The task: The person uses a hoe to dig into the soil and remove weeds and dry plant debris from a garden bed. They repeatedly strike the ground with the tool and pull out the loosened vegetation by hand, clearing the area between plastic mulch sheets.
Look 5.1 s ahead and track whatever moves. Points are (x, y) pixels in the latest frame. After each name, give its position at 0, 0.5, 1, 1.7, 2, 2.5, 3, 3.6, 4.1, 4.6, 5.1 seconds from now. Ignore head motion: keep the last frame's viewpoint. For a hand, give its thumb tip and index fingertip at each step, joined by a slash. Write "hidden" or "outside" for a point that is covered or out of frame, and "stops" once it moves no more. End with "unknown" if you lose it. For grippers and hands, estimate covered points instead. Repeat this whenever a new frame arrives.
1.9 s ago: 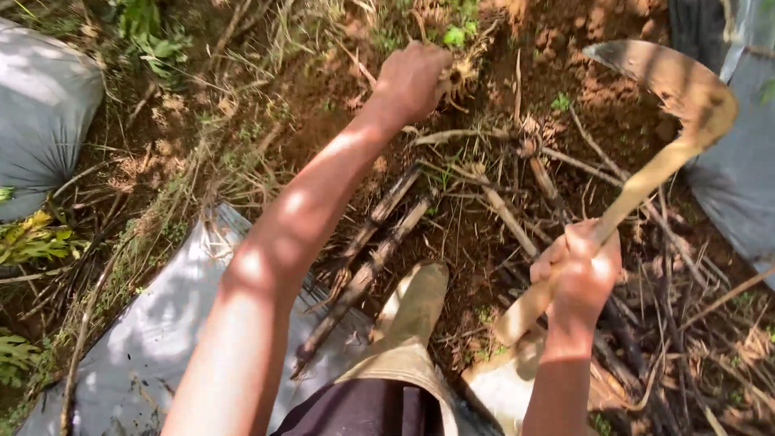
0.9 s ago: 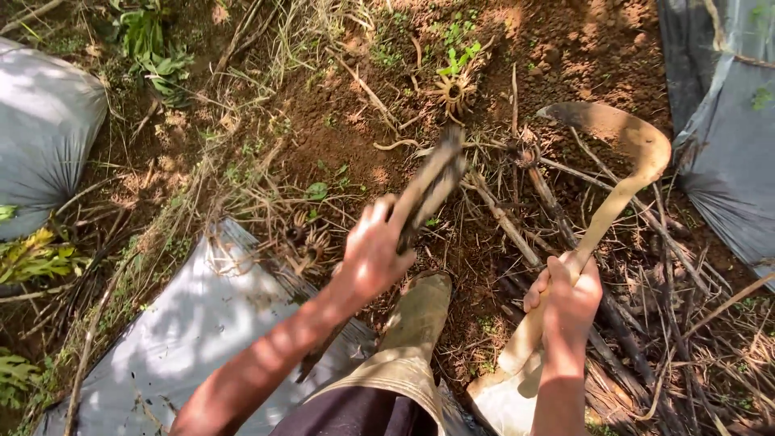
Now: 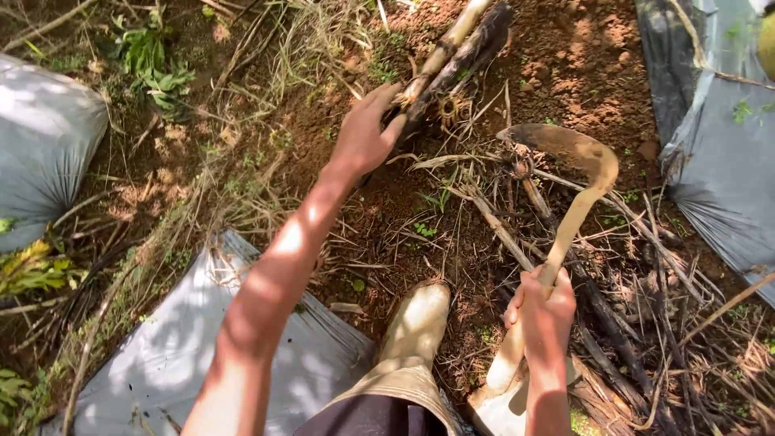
wooden-handled sickle: (566, 236) (486, 224) (438, 202) (384, 251) (393, 246) (398, 228) (391, 210) (387, 230) (384, 242) (469, 207) (402, 237)
pair of thick dry stalks: (436, 82) (418, 88) stops
left hand: (404, 121)/(401, 85) (321, 241)/(285, 234) (298, 239)/(296, 258) (299, 238)/(298, 255) (294, 250)/(288, 246) (288, 251)/(287, 247) (285, 248)/(282, 262) (295, 260)/(281, 261) (303, 255)/(283, 241) stops
right hand: (525, 273)/(527, 279) (468, 270)/(473, 274) (428, 230)/(414, 233) (402, 270)/(402, 278) (397, 276)/(401, 269) (409, 251)/(411, 240) (405, 231)/(409, 224) (403, 264)/(401, 258) (397, 266)/(399, 267) (438, 235)/(440, 228) (408, 261)/(409, 256)

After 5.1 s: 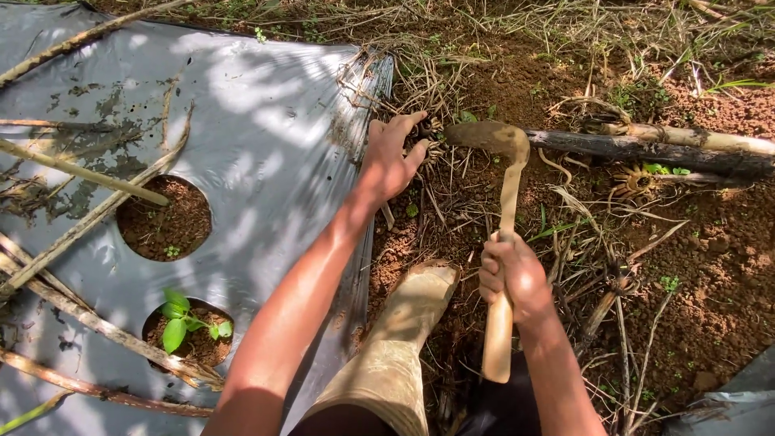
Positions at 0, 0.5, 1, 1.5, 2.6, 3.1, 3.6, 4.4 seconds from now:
wooden-handled sickle: (507, 220) (655, 243) (500, 211) (608, 251) (500, 260) (737, 232) (492, 204) (572, 193)
left hand: (424, 145)/(424, 119) (424, 143)/(422, 118) (426, 142)/(421, 122) (427, 144)/(419, 125) (423, 140)/(419, 116) (417, 146)/(410, 118) (412, 149)/(413, 122) (418, 171)/(423, 160)
right hand: (488, 240)/(490, 239) (616, 228)/(599, 234) (487, 233)/(483, 236) (513, 272)/(513, 275) (487, 295)/(486, 299) (694, 218)/(698, 219) (476, 235)/(476, 242) (566, 220)/(566, 233)

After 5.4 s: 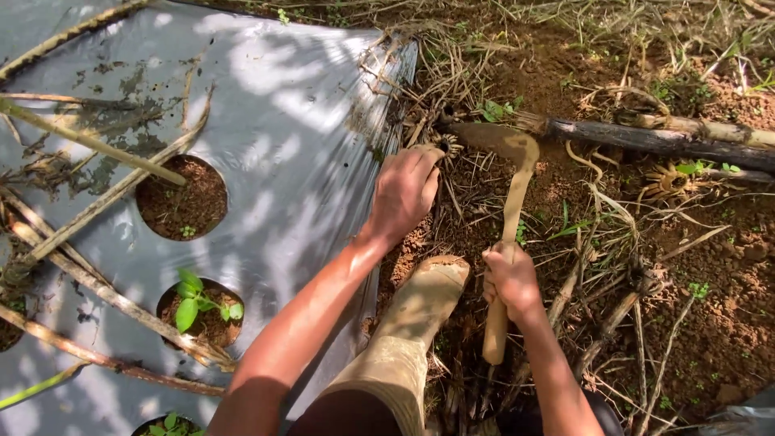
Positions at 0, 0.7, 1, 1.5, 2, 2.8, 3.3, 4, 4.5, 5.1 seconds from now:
wooden-handled sickle: (511, 220) (551, 205) (728, 256) (517, 224) (495, 235) (580, 211) (766, 247) (553, 226) (556, 226) (746, 270)
dark stalk stump with roots: (441, 145) (442, 151) (441, 150) (443, 155) (436, 164) stops
left hand: (434, 173)/(443, 162) (430, 182)/(441, 162) (432, 182)/(441, 161) (430, 189)/(445, 171) (425, 200)/(442, 184) (429, 197)/(442, 176) (430, 200)/(438, 174) (426, 202)/(436, 180) (437, 197)/(446, 178) (432, 197)/(446, 176)
right hand: (489, 256)/(492, 267) (558, 235)/(556, 245) (655, 224)/(628, 240) (507, 257)/(507, 248) (478, 273)/(473, 271) (557, 235)/(554, 249) (720, 207)/(704, 230) (536, 266)/(533, 268) (536, 254)/(533, 259) (697, 231)/(679, 240)

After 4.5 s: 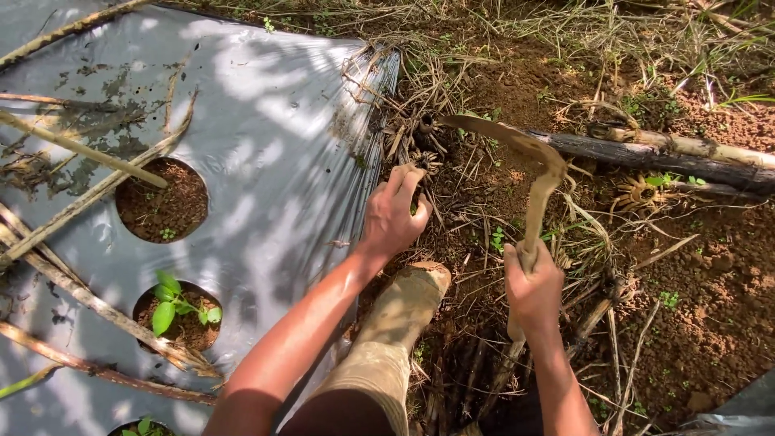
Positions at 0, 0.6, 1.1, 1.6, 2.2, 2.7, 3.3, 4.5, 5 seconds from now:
wooden-handled sickle: (533, 228) (704, 271) (491, 223) (460, 242) (571, 237) (496, 263) (491, 254) (638, 285) (513, 241)
dark stalk stump with roots: (423, 163) (420, 161) (420, 170) (414, 185) (416, 189) (410, 195) (404, 194) (418, 183) (414, 188)
left hand: (418, 197)/(427, 178) (413, 197)/(427, 177) (413, 204)/(425, 188) (407, 224)/(419, 199) (401, 233)/(407, 207) (392, 237)/(399, 208) (383, 251)/(393, 216) (415, 189)/(398, 214) (399, 200)/(401, 211)
right hand: (513, 254)/(510, 260) (660, 233)/(643, 242) (481, 254)/(490, 248) (441, 276)/(443, 276) (527, 267)/(526, 288) (475, 286)/(474, 291) (474, 284)/(470, 295) (593, 267)/(578, 280) (501, 273)/(504, 288)

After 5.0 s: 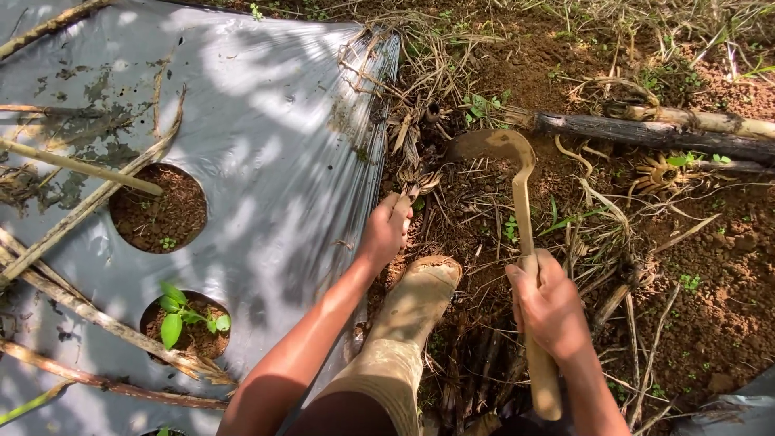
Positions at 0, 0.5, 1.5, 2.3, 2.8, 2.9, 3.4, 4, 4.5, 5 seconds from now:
wooden-handled sickle: (526, 236) (700, 305) (525, 234) (506, 249) (521, 251) (557, 240) (502, 243) (576, 264) (631, 281) (588, 262)
dark stalk stump with roots: (418, 185) (410, 191) (410, 194) (396, 155) (414, 187) (412, 185) (436, 172) (495, 178) (506, 119) (480, 129)
left hand: (404, 199)/(406, 209) (396, 207)/(388, 202) (395, 211)/(393, 207) (365, 142)/(371, 162) (393, 192)/(396, 198) (396, 195)/(397, 195) (433, 184)/(435, 212) (494, 173)/(483, 198) (472, 107)/(461, 100) (455, 103)/(447, 88)
right hand: (514, 270)/(518, 286) (687, 290)/(655, 304) (504, 272)/(511, 287) (484, 285)/(487, 299) (506, 279)/(507, 288) (528, 279)/(531, 288) (482, 277)/(486, 285) (537, 296)/(544, 303) (575, 302)/(578, 315) (547, 290)/(553, 296)

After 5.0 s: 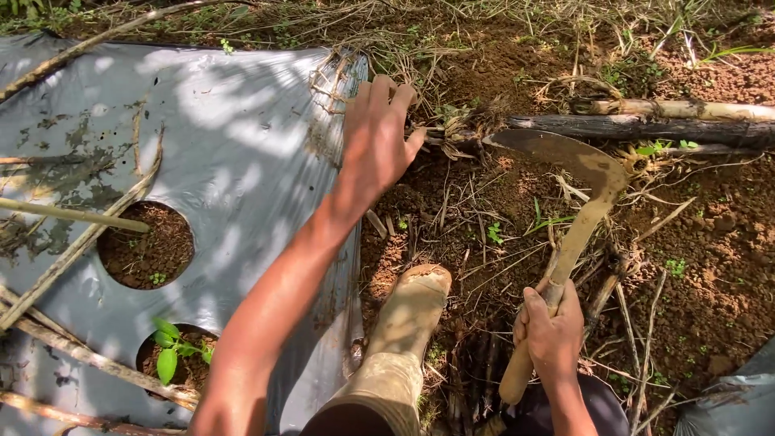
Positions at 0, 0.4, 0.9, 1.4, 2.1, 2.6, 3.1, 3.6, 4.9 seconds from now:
wooden-handled sickle: (567, 257) (517, 233) (481, 209) (464, 221) (442, 239) (442, 230) (466, 198) (492, 125) (489, 208)
left hand: (419, 115)/(408, 103) (385, 130)/(378, 137) (339, 177)/(318, 159) (375, 138)/(371, 142) (359, 142)/(358, 143) (384, 154)/(372, 128) (390, 153)/(379, 139) (390, 146)/(376, 140) (392, 123)/(383, 112)
right hand: (530, 288)/(536, 293) (491, 264)/(497, 270) (450, 250)/(463, 241) (447, 264)/(462, 246) (433, 274)/(439, 264) (434, 267)/(443, 255) (464, 235)/(457, 234) (512, 165)/(508, 156) (477, 237)/(487, 235)

